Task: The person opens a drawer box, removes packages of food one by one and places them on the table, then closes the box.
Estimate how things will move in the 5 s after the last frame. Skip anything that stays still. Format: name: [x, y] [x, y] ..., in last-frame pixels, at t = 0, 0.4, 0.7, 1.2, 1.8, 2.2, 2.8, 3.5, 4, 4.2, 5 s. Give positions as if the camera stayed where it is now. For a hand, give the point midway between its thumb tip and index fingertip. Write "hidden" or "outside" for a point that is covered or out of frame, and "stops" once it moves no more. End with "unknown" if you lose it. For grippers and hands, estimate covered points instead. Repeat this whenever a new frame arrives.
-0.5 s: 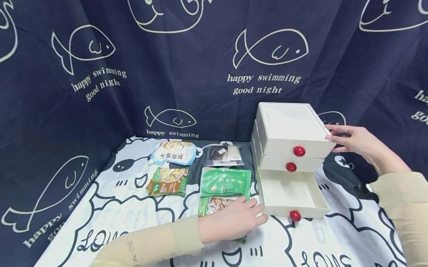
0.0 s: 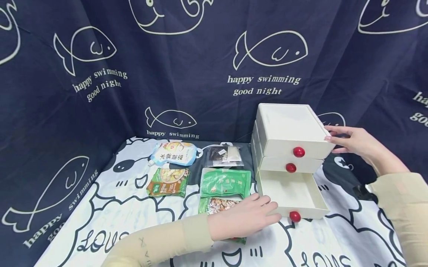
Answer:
left hand: [275, 220] [287, 218] [298, 217] [306, 220] [313, 224] [313, 224] [312, 226] [308, 225] [307, 224] [306, 223] [304, 214]

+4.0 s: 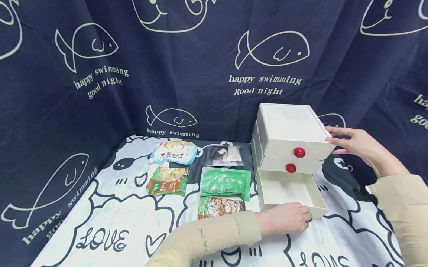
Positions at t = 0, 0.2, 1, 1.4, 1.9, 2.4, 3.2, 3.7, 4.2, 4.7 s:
white bottom drawer with red knob: [292, 195] [291, 194] [289, 188] [288, 184] [287, 181] [286, 178] stops
left hand: [307, 224] [306, 223] [304, 215] [301, 207] [299, 199] [297, 192] [294, 186] stops

